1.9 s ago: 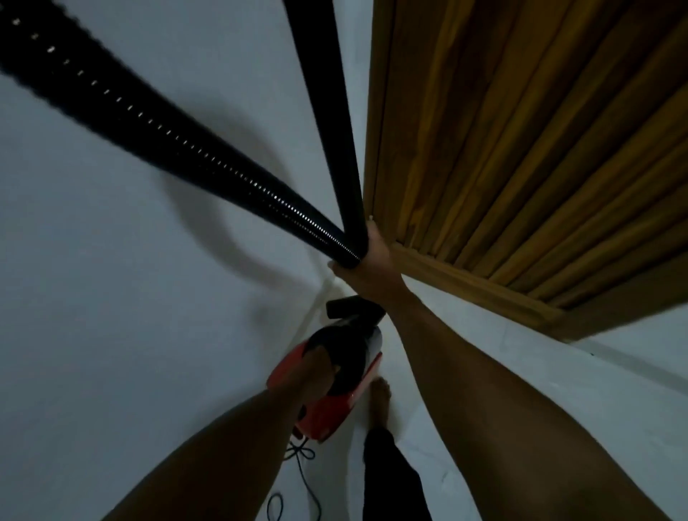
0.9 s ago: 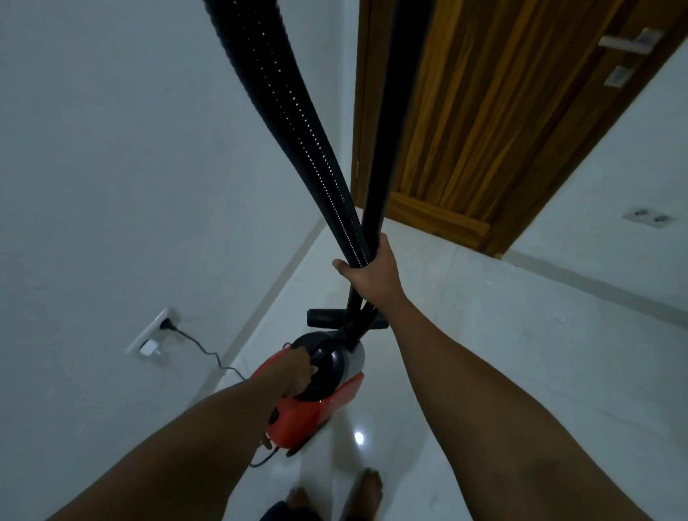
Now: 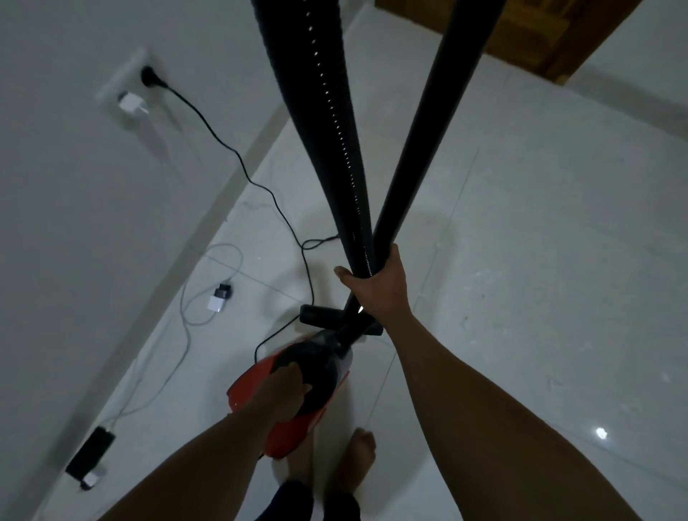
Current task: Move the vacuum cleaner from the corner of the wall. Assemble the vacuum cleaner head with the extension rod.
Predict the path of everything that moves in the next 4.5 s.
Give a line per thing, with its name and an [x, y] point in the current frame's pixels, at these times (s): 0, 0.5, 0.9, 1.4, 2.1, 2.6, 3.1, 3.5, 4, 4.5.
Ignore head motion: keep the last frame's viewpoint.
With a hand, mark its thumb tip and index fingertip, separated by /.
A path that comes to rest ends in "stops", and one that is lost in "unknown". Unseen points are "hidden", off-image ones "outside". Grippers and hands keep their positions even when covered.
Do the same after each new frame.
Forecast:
red and black vacuum cleaner body: [298, 387] [330, 357] [333, 358] [325, 367] stops
black vacuum wand with hose and floor head: [398, 204] [389, 235] [387, 243] [392, 257] [396, 250] [406, 240] [463, 201] [539, 368] outside outside
left hand: [309, 380]/[295, 376] [340, 358]/[329, 354] [322, 401]/[324, 346] [315, 393]/[321, 354] [330, 321]/[328, 304] [376, 257]/[375, 246] [427, 231]/[413, 234] outside/[620, 313] outside outside
right hand: [336, 272]/[367, 249] [352, 274]/[375, 258] [356, 276]/[377, 261] [361, 276]/[383, 260] [359, 290]/[386, 266] [363, 305]/[390, 259] [448, 241]/[424, 205] [520, 325]/[466, 329] outside outside

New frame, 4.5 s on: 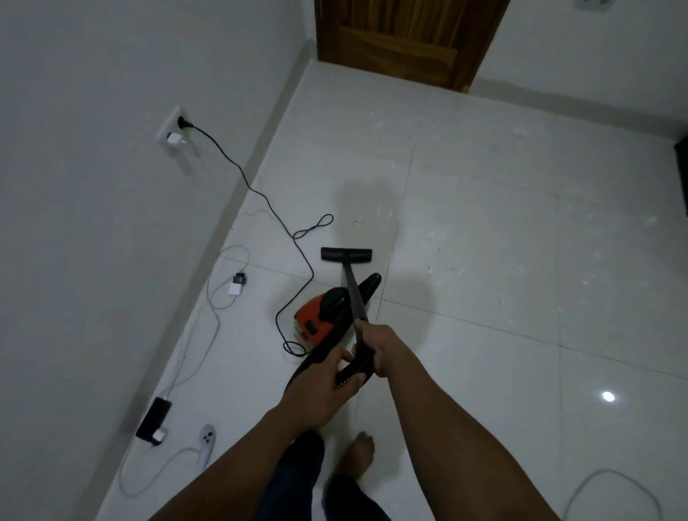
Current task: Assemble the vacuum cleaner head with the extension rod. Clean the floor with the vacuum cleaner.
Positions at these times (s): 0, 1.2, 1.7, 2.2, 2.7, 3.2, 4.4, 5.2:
black vacuum wand with hose and floor head: [358, 307] [337, 273] [347, 255] [375, 217] [375, 172] [385, 120] [368, 58] [374, 63]
left hand: [364, 373]/[357, 359] [322, 343]/[323, 334] [335, 322]/[339, 318] [381, 272]/[381, 266] [387, 214]/[387, 215] [391, 146]/[386, 153] [371, 83]/[368, 82] [371, 104]/[367, 89]
right hand: [356, 329]/[353, 339] [331, 311]/[338, 301] [343, 292]/[353, 285] [373, 258]/[377, 253] [372, 207]/[375, 206] [382, 155]/[386, 154] [367, 86]/[371, 89] [366, 104]/[377, 102]

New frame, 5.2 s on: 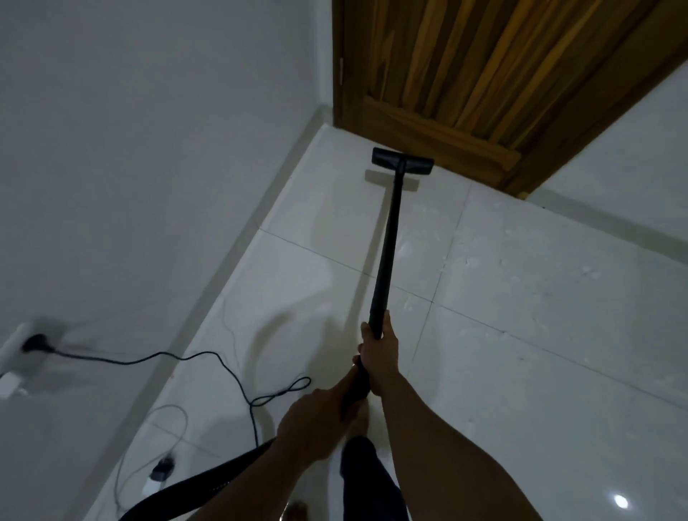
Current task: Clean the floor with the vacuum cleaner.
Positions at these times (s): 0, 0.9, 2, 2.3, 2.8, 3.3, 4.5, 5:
black vacuum wand with hose and floor head: [385, 269] outside outside outside outside outside [441, 389] [452, 254]
left hand: [359, 393]/[359, 351] outside outside outside outside outside outside/[429, 492] [465, 339]/[460, 327]
right hand: [363, 325]/[384, 310] outside outside outside outside outside [422, 434]/[429, 416] [441, 306]/[447, 295]

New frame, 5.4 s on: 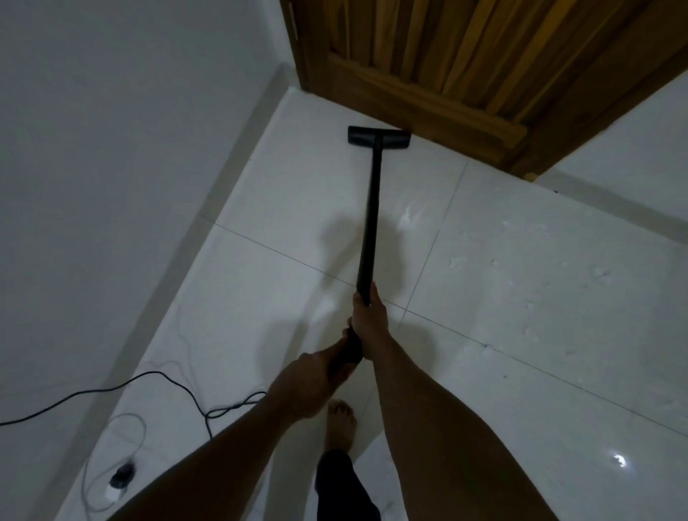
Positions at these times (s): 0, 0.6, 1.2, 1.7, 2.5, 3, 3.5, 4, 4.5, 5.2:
black vacuum wand with hose and floor head: [370, 238] [364, 238] [341, 387] outside outside outside outside outside outside outside
left hand: [353, 355]/[354, 333] [335, 361]/[336, 325] outside outside outside outside outside outside outside outside
right hand: [354, 296]/[370, 281] [343, 291]/[365, 277] [316, 441]/[352, 408] outside outside outside outside outside outside outside

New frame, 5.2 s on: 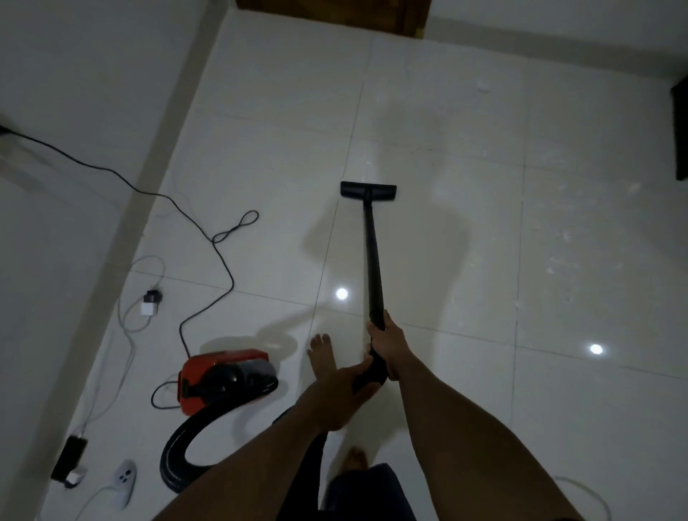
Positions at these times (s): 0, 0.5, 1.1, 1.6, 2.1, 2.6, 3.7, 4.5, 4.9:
black vacuum wand with hose and floor head: [374, 275] [354, 175] [372, 54] [364, 16] [369, 5] [371, 5] [385, 167] [402, 359] [392, 472]
left hand: [376, 382]/[375, 351] [345, 243]/[348, 241] [372, 95]/[375, 100] [360, 53]/[359, 55] [361, 40]/[358, 34] [363, 47]/[361, 44] [361, 258]/[359, 237] [381, 508]/[381, 450] outside
right hand: [368, 326]/[380, 309] [342, 223]/[349, 219] [370, 101]/[379, 101] [357, 63]/[366, 64] [360, 50]/[370, 51] [360, 56]/[372, 54] [365, 219]/[383, 215] [385, 407]/[400, 387] [373, 510]/[390, 481]

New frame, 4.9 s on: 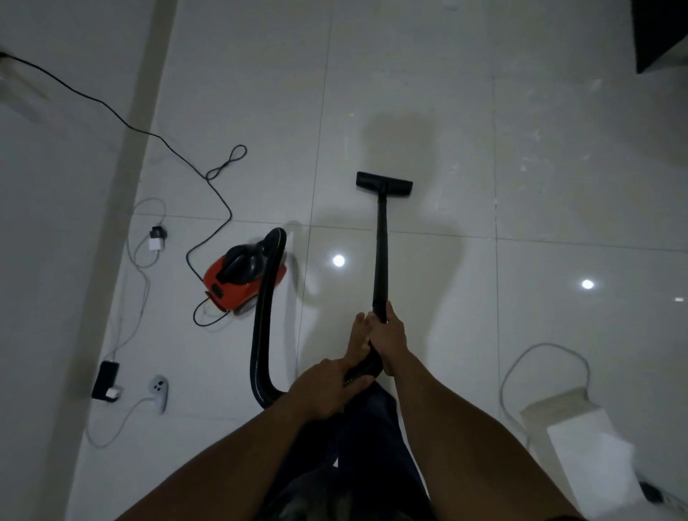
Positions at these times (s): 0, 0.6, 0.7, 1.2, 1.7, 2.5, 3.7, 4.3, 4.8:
black vacuum wand with hose and floor head: [382, 269] [413, 222] [425, 199] [442, 114] [412, 27] outside outside outside [429, 86]
left hand: [377, 375]/[377, 339] [419, 313]/[413, 288] [436, 288]/[431, 266] [468, 160]/[437, 166] [428, 69]/[420, 78] outside outside [396, 50]/[396, 40] [425, 163]/[422, 145]
right hand: [371, 313]/[384, 301] [399, 274]/[404, 264] [416, 252]/[420, 242] [436, 162]/[442, 158] [410, 75]/[418, 74] outside outside [392, 46]/[401, 48] [417, 140]/[424, 135]

